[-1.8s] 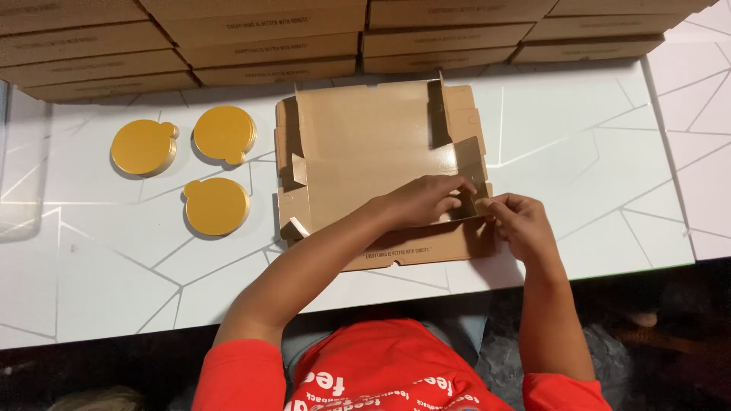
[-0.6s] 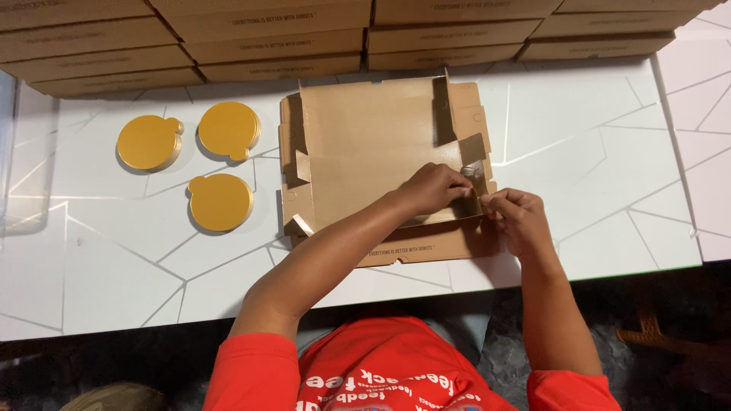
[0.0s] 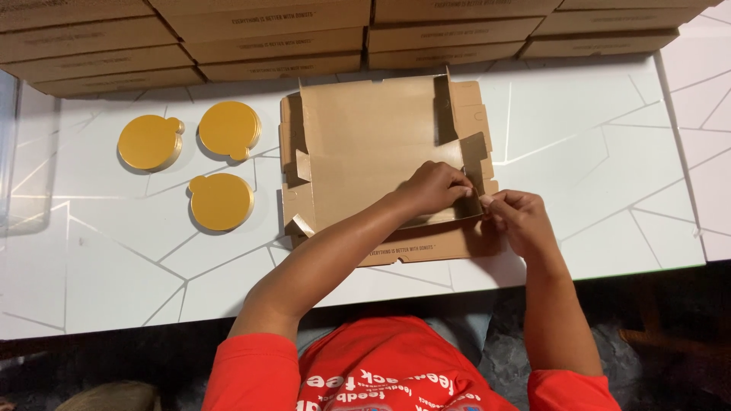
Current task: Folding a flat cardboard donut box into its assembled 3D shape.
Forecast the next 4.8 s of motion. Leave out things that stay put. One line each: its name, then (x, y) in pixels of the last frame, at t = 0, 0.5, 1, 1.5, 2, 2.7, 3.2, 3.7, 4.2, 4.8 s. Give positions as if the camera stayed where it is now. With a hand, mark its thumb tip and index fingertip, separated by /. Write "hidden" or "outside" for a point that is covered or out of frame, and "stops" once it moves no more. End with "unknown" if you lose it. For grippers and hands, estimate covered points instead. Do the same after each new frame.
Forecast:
brown cardboard donut box: (383, 155) (383, 155) (382, 155) (384, 154) (387, 167) (384, 153) (385, 154) (389, 174) (390, 175) (396, 177)
left hand: (469, 191)/(472, 190) (464, 195)/(460, 184) (450, 198)/(453, 175) (451, 201)/(452, 186) (456, 194)/(445, 195) (460, 196)/(462, 174) (448, 177)/(449, 177) (475, 186)/(456, 188) (479, 180)/(469, 173) (482, 187)/(470, 175)
right hand: (485, 201)/(482, 209) (479, 201)/(483, 207) (483, 192)/(482, 190) (485, 137)/(482, 134) (488, 173)/(485, 156) (482, 146)/(478, 136) (474, 151)/(473, 152) (482, 171)/(481, 177) stops

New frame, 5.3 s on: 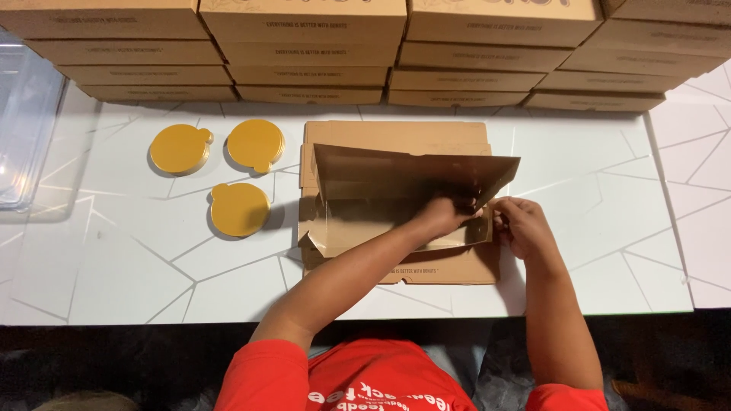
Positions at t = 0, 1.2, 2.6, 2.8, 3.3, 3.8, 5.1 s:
left hand: (483, 219)/(477, 208) (483, 218)/(475, 211) (480, 216)/(470, 214) (475, 218)/(465, 212) (479, 216)/(477, 203) (476, 213)/(477, 205) (416, 271)/(412, 245)

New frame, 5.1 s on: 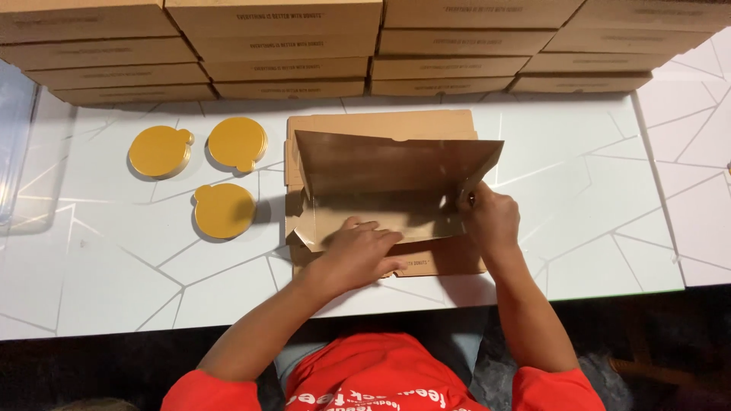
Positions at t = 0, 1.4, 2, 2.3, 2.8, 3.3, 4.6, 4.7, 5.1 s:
left hand: (404, 265)/(401, 238) (330, 249)/(327, 245) (297, 249)/(302, 219) (298, 243)/(297, 217) (304, 245)/(287, 219) (307, 226)/(295, 213) (302, 230)/(295, 214) (301, 229)/(292, 215) (299, 229)/(287, 219)
right hand: (469, 196)/(474, 203) (390, 256)/(389, 232) (353, 258)/(351, 235) (351, 250)/(357, 235) (350, 246)/(354, 238) (355, 249)/(356, 239) (338, 245)/(327, 228) (339, 246)/(324, 228) (341, 246)/(329, 231)

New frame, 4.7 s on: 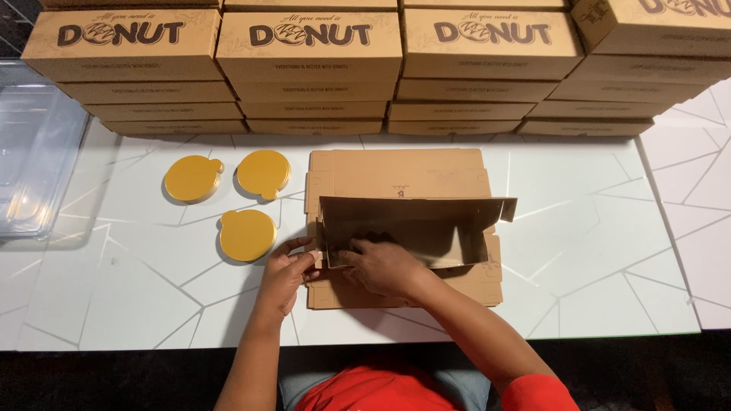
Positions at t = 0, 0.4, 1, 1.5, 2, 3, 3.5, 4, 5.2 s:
left hand: (318, 254)/(310, 240) (316, 254)/(306, 244) (316, 252)/(301, 246) (319, 250)/(304, 240) (318, 253)/(305, 244) (322, 257)/(318, 265) (326, 253)/(314, 233) (322, 235)/(316, 234) (346, 231)/(331, 199)
right hand: (354, 272)/(340, 254) (355, 272)/(345, 257) (353, 269)/(345, 257) (353, 273)/(344, 257) (352, 270)/(344, 259) (351, 273)/(366, 260) (358, 248)/(346, 225) (364, 243)/(339, 205) (387, 244)/(381, 204)

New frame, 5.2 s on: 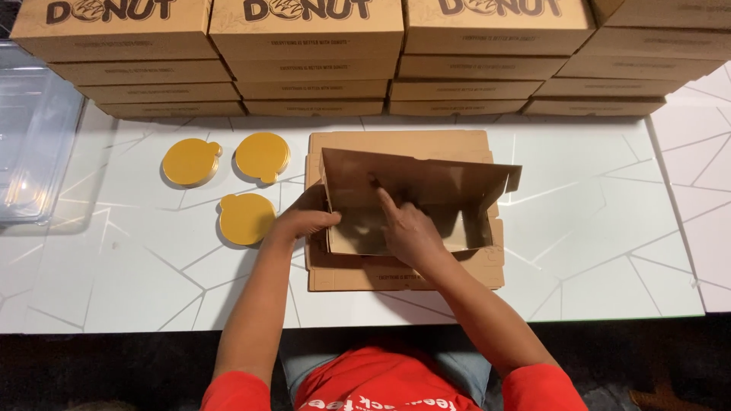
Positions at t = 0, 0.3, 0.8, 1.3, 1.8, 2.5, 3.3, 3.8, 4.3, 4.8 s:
brown cardboard donut box: (411, 207) (410, 202) (410, 206) (410, 218) (407, 204) (407, 220) stops
left hand: (345, 214)/(330, 182) (344, 220)/(337, 177) (345, 224)/(337, 188) (335, 231)/(338, 198) (306, 196)/(312, 194) (312, 224)/(319, 210) (324, 218)/(310, 203) (323, 217)/(308, 201) (322, 217)/(308, 204) (313, 220)/(305, 210)
right hand: (387, 228)/(381, 187) (403, 218)/(403, 160) (385, 224)/(388, 208) (344, 231)/(351, 216) (353, 222)/(349, 214) (315, 211)/(328, 218) (324, 223)/(326, 218) (343, 220)/(329, 221) (341, 223)/(329, 218) (334, 220)/(337, 223)

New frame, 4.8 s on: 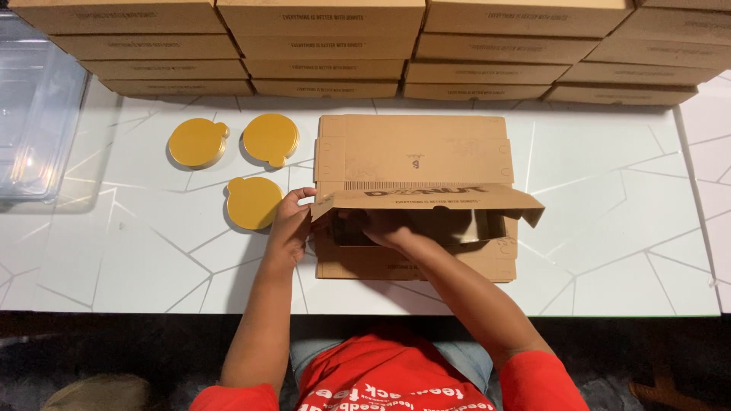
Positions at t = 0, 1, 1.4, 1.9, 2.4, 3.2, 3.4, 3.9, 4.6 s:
left hand: (323, 206)/(314, 196) (321, 204)/(311, 195) (322, 202)/(312, 193) (329, 197)/(312, 190) (328, 196)/(309, 193) (325, 195)/(309, 193) (326, 195)/(310, 193) (323, 201)/(303, 181) (334, 203)/(302, 185)
right hand: (345, 207)/(347, 210) (360, 213)/(354, 212) (346, 211)/(348, 210) (349, 212)/(351, 210) (377, 213)/(378, 199) (335, 211)/(345, 207) (337, 208)/(347, 206) (359, 212)/(362, 214) (367, 223)/(384, 223)

